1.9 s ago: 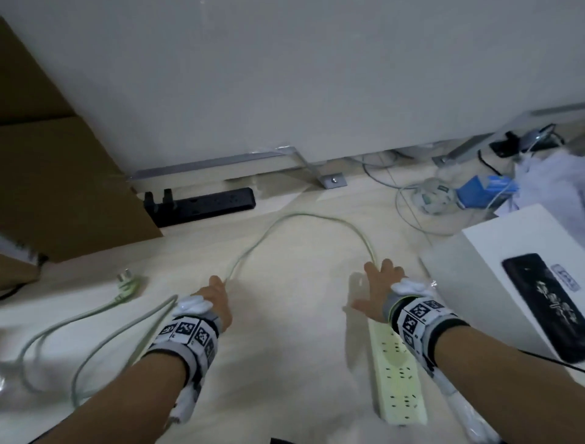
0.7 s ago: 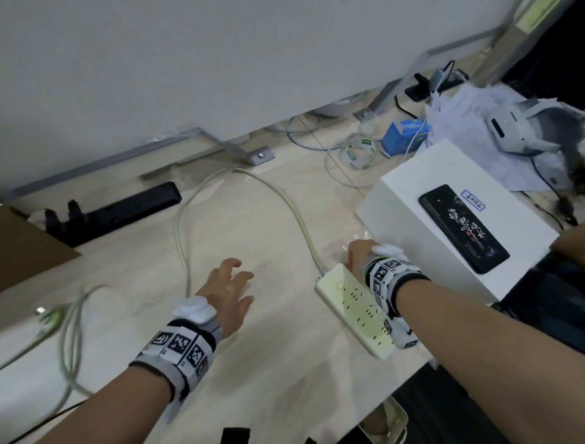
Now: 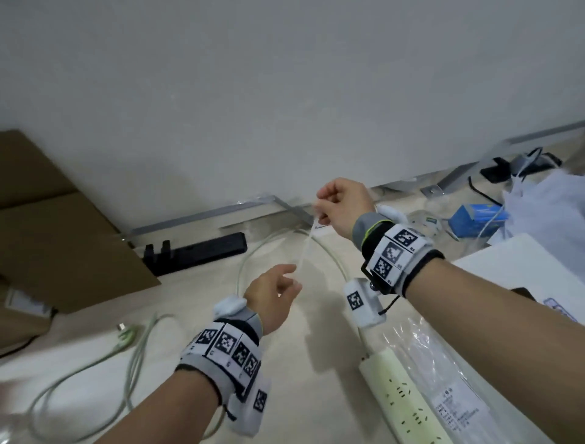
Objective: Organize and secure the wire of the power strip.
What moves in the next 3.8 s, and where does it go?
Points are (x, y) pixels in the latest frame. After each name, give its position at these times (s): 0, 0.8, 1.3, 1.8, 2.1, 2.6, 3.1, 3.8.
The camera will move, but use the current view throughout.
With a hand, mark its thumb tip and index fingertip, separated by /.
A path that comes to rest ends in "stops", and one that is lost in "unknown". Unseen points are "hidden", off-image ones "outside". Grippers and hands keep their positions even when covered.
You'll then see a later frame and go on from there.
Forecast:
pale green power cord with plug: (242, 270) (242, 270) (242, 270) (242, 270) (260, 258) (265, 252) (271, 244) (276, 240)
white zip tie: (307, 242) (313, 251) (307, 241) (331, 210) (327, 215) (320, 223) (313, 230) (315, 225)
left hand: (297, 283)/(298, 269) (304, 256)/(306, 264) (310, 255)/(301, 267) (293, 233)/(277, 228) (293, 225)/(300, 223) (289, 226)/(294, 228) (300, 224)/(305, 224) (311, 224)/(314, 225)
right hand: (317, 205)/(321, 200) (327, 234)/(324, 229) (314, 229)/(322, 229) (328, 217)/(333, 205) (301, 233)/(313, 227) (296, 234)/(300, 222) (307, 223)/(312, 219) (315, 224)/(317, 228)

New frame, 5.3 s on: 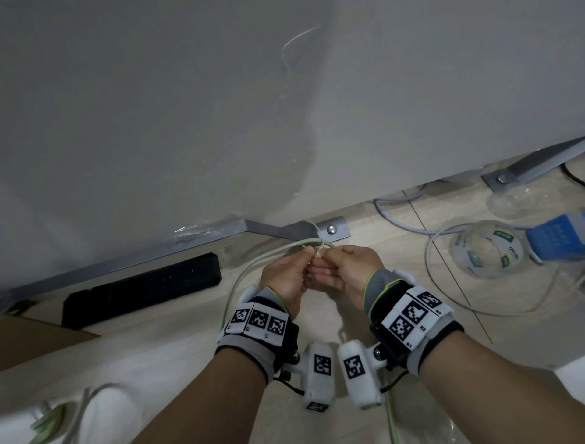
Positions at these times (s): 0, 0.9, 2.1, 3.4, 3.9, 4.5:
pale green power cord with plug: (263, 257) (261, 258) (256, 260) (256, 260) (263, 252) (266, 236)
white zip tie: (318, 240) (320, 240) (315, 239) (307, 234) stops
left hand: (312, 250)/(318, 254) (313, 248)/(318, 255) (313, 251)/(315, 253) (302, 244)/(315, 253) (242, 244)/(253, 252) (261, 240)/(275, 242)
right hand: (317, 251)/(317, 258) (318, 251)/(318, 255) (314, 249)/(315, 257) (314, 258)/(315, 248) (325, 258)/(319, 241) (326, 263)/(310, 233)

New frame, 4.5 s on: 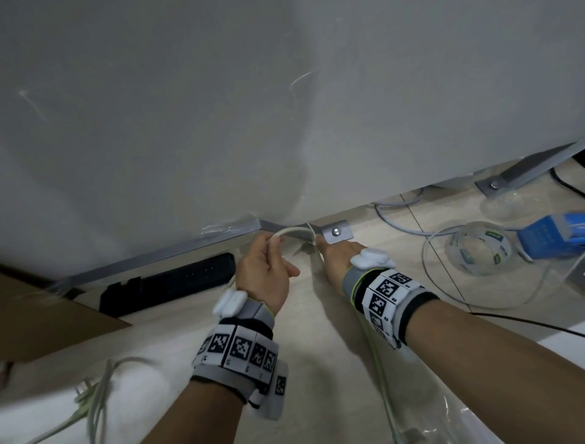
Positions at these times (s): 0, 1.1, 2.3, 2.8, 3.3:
pale green power cord with plug: (277, 234) (250, 243) (211, 364) (208, 340) (183, 322)
left hand: (274, 235)/(285, 238) (255, 247)/(246, 232) (70, 426)/(52, 422) (182, 337)/(187, 336) (200, 396)/(189, 354)
right hand: (330, 259)/(316, 234) (321, 253)/(320, 245) (210, 385)/(205, 378) (197, 390)/(180, 334) (207, 336)/(199, 313)

